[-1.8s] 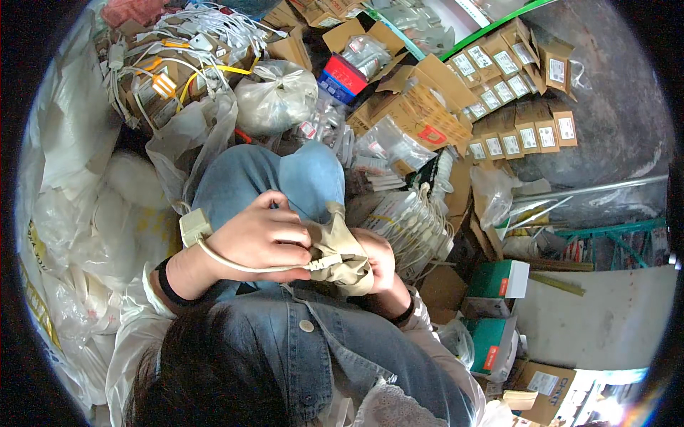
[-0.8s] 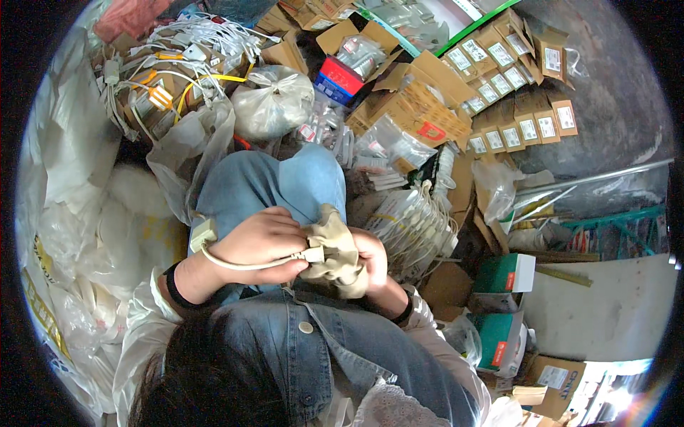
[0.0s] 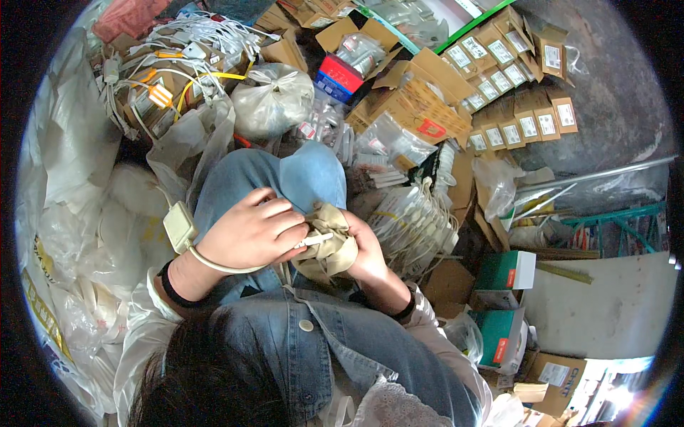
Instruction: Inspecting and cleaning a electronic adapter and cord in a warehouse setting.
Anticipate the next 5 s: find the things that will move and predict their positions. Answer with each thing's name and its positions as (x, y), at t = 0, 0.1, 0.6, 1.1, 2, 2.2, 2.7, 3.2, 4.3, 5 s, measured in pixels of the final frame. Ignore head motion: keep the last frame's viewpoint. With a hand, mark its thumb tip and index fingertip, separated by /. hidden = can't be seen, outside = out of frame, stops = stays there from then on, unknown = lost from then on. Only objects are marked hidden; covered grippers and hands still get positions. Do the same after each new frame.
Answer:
white inline adapter with cord: (180, 226) (180, 226) (177, 229) (175, 229) (180, 231) (179, 231) (179, 232) (179, 234) (179, 228) (206, 158)
beige cleaning cloth: (329, 243) (328, 243) (327, 243) (323, 243) (329, 245) (324, 244) (318, 245) (320, 246) (320, 243) (334, 199)
left hand: (298, 251)/(298, 235) (296, 253)/(297, 236) (292, 248)/(289, 236) (293, 246)/(289, 238) (292, 252)/(288, 238) (293, 251)/(290, 237) (291, 246)/(291, 236) (294, 249)/(294, 234) (285, 245)/(291, 229) (234, 228)/(263, 141)
right hand: (317, 246)/(316, 226) (319, 246)/(317, 225) (320, 249)/(324, 224) (316, 247)/(320, 225) (324, 253)/(327, 233) (319, 251)/(326, 232) (317, 244)/(326, 229) (320, 245)/(327, 233) (316, 248)/(320, 232) (345, 208)/(359, 189)

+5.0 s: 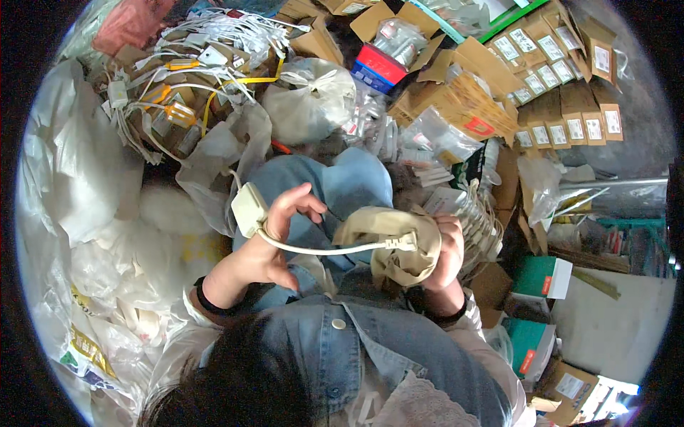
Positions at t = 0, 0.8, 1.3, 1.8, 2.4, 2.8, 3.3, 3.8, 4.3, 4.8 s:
white inline adapter with cord: (249, 209) (271, 184) (279, 197) (138, 160) (335, 197) (346, 213) (352, 217) (346, 215) (360, 225) (360, 225)
beige cleaning cloth: (393, 241) (426, 243) (428, 214) (499, 209) (352, 231) (356, 240) (353, 240) (361, 240) (359, 235) (356, 246)
left hand: (296, 298)/(315, 187) (270, 206)/(300, 158) (284, 218)/(306, 178) (114, 182)/(164, 137) (307, 183)/(338, 189) (319, 193)/(345, 213) (330, 212)/(348, 205) (330, 211)/(333, 211) (345, 221)/(342, 219) (347, 230)/(344, 220)
right hand: (404, 249)/(421, 235) (439, 236)/(459, 228) (477, 211)/(479, 189) (525, 213)/(539, 198) (339, 235)/(342, 190) (351, 235)/(353, 209) (348, 240)/(358, 202) (358, 231)/(361, 198) (362, 230)/(362, 204) (355, 238)/(360, 217)

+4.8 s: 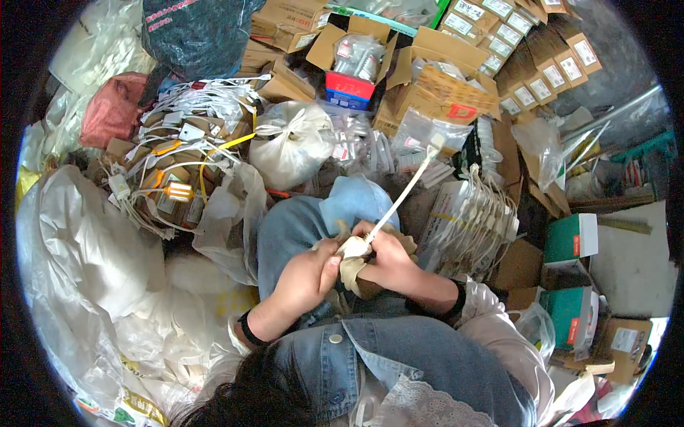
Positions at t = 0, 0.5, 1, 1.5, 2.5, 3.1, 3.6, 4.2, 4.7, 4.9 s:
white inline adapter with cord: (353, 251) (352, 255) (355, 256) (360, 239) (361, 248) (371, 239) (379, 250) (359, 248) (362, 239) (365, 243)
beige cleaning cloth: (356, 270) (368, 263) (364, 262) (352, 247) (375, 248) (353, 236) (369, 251) (376, 254) (348, 240) (353, 243)
left hand: (340, 259)/(338, 249) (349, 265)/(342, 253) (353, 272)/(342, 250) (347, 272)/(342, 236) (360, 283)/(352, 245) (342, 272)/(355, 235) (358, 285)/(354, 252) (357, 281)/(347, 264) (349, 277)/(335, 258) (352, 277)/(337, 263)
right hand: (353, 263)/(353, 242) (375, 247)/(357, 244) (356, 258)/(351, 244) (351, 264)/(373, 194) (369, 247)/(363, 215) (351, 262)/(379, 205) (397, 265)/(384, 228) (388, 253)/(370, 201) (351, 259)/(370, 210) (366, 250)/(374, 219)

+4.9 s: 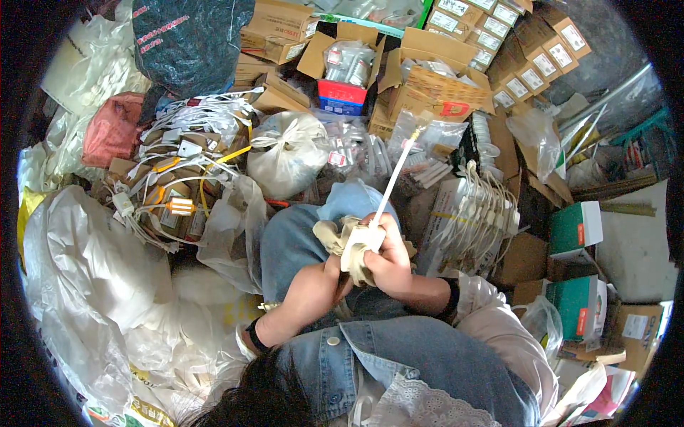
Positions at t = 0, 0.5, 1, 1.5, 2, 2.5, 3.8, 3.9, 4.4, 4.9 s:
white inline adapter with cord: (361, 247) (352, 245) (344, 242) (358, 246) (348, 245) (354, 253) (355, 248) (355, 250) (356, 262) (351, 266)
beige cleaning cloth: (346, 247) (349, 256) (355, 260) (342, 250) (343, 246) (361, 251) (342, 245) (341, 247) (338, 244) (340, 250)
left hand: (350, 280)/(334, 267) (344, 279)/(331, 265) (341, 275)/(336, 259) (347, 281)/(342, 264) (338, 275)/(344, 264) (354, 282)/(352, 269) (336, 264)/(348, 246) (335, 262)/(348, 244) (347, 286)/(349, 252) (345, 288)/(336, 253)
right hand: (360, 253)/(366, 222) (347, 263)/(352, 213) (353, 256)/(346, 214) (352, 255)/(356, 222) (345, 272)/(349, 213) (378, 237)/(358, 223) (337, 278)/(354, 219) (335, 279)/(353, 223) (367, 265)/(359, 243) (360, 262)/(355, 246)

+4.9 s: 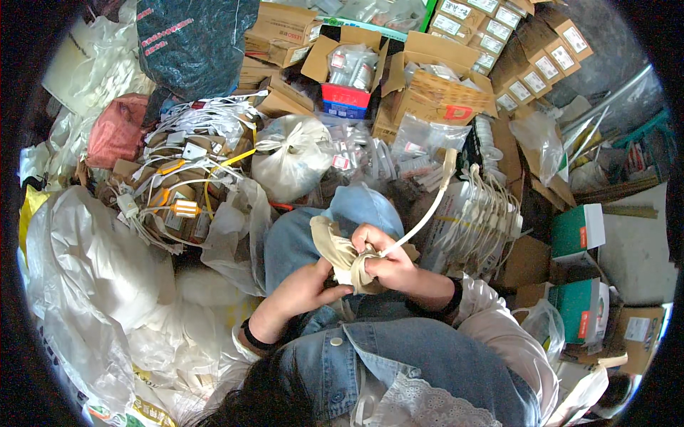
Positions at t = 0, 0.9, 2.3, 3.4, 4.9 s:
white inline adapter with cord: (355, 269) (357, 253) (382, 239) (376, 248) (353, 253)
beige cleaning cloth: (344, 253) (366, 260) (356, 250) (367, 232) (386, 244)
left hand: (348, 291)/(340, 256) (343, 272)/(339, 246) (355, 273)/(353, 258) (357, 270)/(347, 266) (347, 269)/(338, 240)
right hand: (364, 265)/(359, 250) (377, 228)/(361, 218) (355, 274)/(355, 226) (381, 246)/(386, 201) (385, 250)/(389, 217)

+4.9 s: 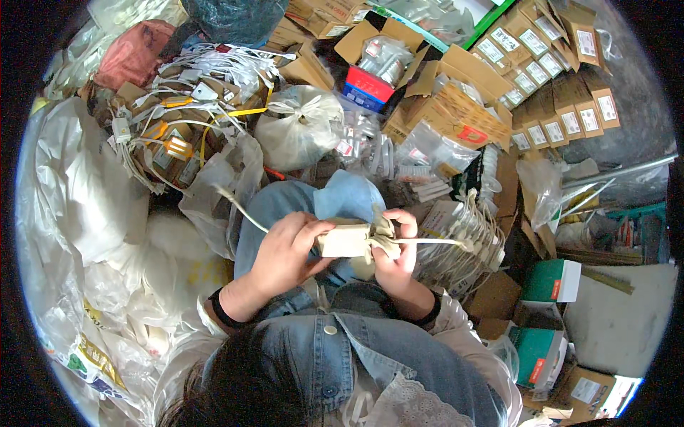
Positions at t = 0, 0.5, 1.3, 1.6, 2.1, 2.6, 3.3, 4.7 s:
white inline adapter with cord: (343, 240) (338, 243) (350, 231) (348, 229) (348, 227) (342, 226) (314, 230) (482, 201)
beige cleaning cloth: (377, 240) (368, 256) (345, 244) (347, 249) (344, 250) (349, 244) (363, 245) (358, 254)
left hand: (331, 256)/(332, 223) (316, 249)/(325, 227) (322, 246)/(320, 227) (323, 247)/(317, 231) (324, 252)/(315, 232) (328, 252)/(322, 223) (307, 252)/(303, 240) (308, 247)/(312, 234)
right hand: (374, 247)/(388, 214) (370, 249)/(367, 239) (332, 251)/(370, 200) (343, 242)/(360, 206) (346, 237)/(355, 211) (337, 244)/(350, 211) (358, 230)/(364, 202) (482, 202)/(485, 193)

